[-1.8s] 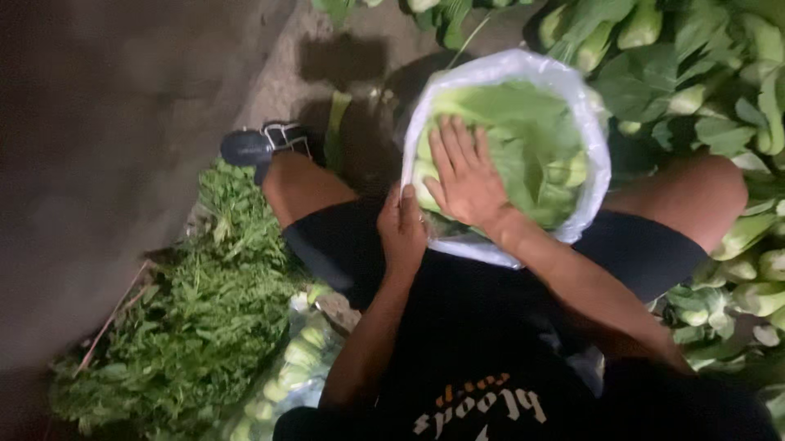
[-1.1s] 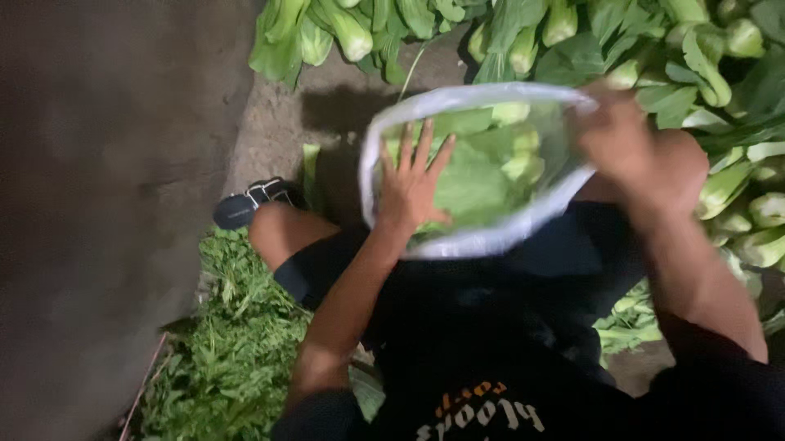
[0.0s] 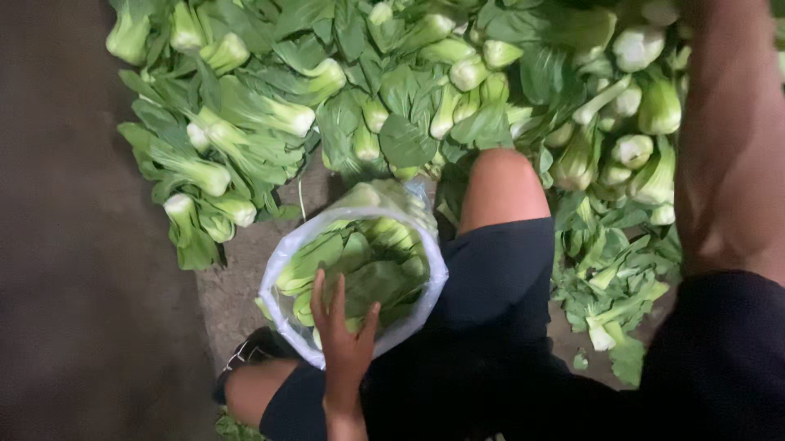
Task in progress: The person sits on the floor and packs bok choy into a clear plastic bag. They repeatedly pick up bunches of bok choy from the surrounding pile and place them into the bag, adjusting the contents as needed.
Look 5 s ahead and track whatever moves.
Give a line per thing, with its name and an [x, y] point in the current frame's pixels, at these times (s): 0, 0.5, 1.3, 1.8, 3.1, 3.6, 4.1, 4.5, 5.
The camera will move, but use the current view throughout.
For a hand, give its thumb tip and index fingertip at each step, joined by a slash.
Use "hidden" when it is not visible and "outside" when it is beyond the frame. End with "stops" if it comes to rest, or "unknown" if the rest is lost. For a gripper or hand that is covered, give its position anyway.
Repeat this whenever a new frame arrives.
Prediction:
bok choy head: hidden [571, 22] [419, 293] [441, 292] [415, 289] [364, 311] [341, 301] [340, 338] [277, 333]
bok choy head: [577, 159] [577, 159] [619, 150] [478, 272] [454, 275] [382, 302] [371, 284] [361, 301] [311, 301]
bok choy head: [660, 104] [660, 104] [660, 104] [660, 104] [660, 104] [657, 111] [519, 201] [397, 281] [363, 286]
left hand: [375, 306]/[342, 276] [411, 277]/[390, 245] [443, 288]/[428, 258] [514, 312]/[488, 260] [469, 314]/[463, 271] [396, 322]/[398, 301] [394, 306]/[383, 282] [401, 337]/[381, 308] [344, 332]/[330, 295]
right hand: [599, 47]/[609, 19] [577, 73]/[604, 29] [608, 172]/[619, 129] [499, 301]/[478, 239] [516, 287]/[515, 219] [640, 123]/[687, 92] unknown

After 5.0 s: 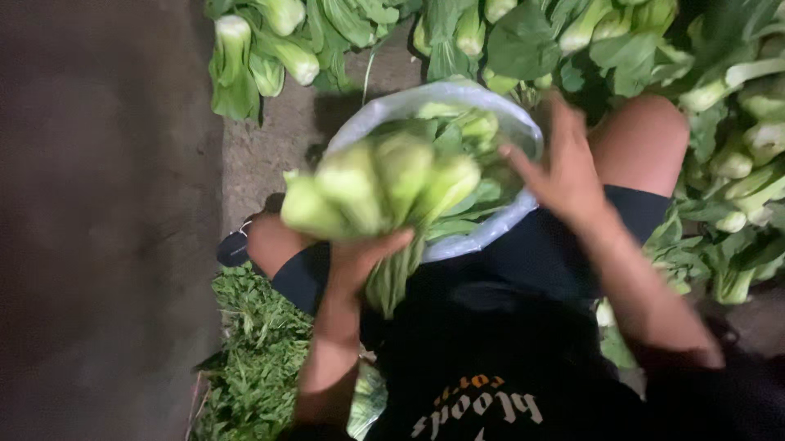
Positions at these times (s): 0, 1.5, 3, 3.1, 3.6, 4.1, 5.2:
clear plastic bag: [435, 169] [441, 167] [438, 170] [436, 168] [435, 174] [422, 159] [423, 186]
bok choy head: [331, 218] [449, 160] [463, 163] [461, 163] hidden hidden hidden
bok choy head: [361, 198] [471, 154] [483, 157] [482, 159] hidden hidden hidden
bok choy head: [439, 198] [495, 175] [493, 183] [492, 186] [497, 197] hidden [467, 195]
left hand: [405, 239]/[394, 197] [471, 122]/[456, 91] [485, 173]/[479, 135] [481, 171]/[479, 137] [511, 156]/[492, 114] [499, 165]/[486, 126] [354, 228]/[332, 214]
right hand: [512, 155]/[519, 130] [504, 111]/[516, 113] [505, 122]/[522, 126] [501, 125]/[519, 129] [507, 131]/[522, 118] [504, 202]/[501, 201] [611, 7]/outside

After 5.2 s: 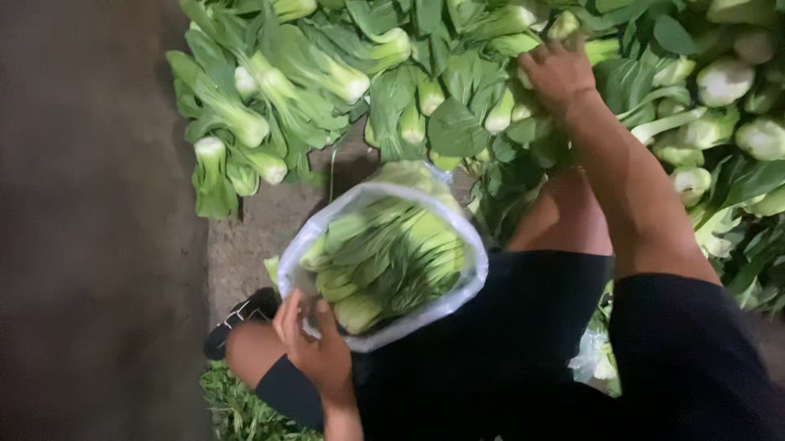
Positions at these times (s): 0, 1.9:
clear plastic bag: [383, 260] [359, 267]
bunch of bok choy: [558, 49] [470, 235]
left hand: [322, 307]/[300, 297] [485, 260]/[467, 234]
right hand: [521, 92]/[518, 48] [513, 220]/[518, 184]

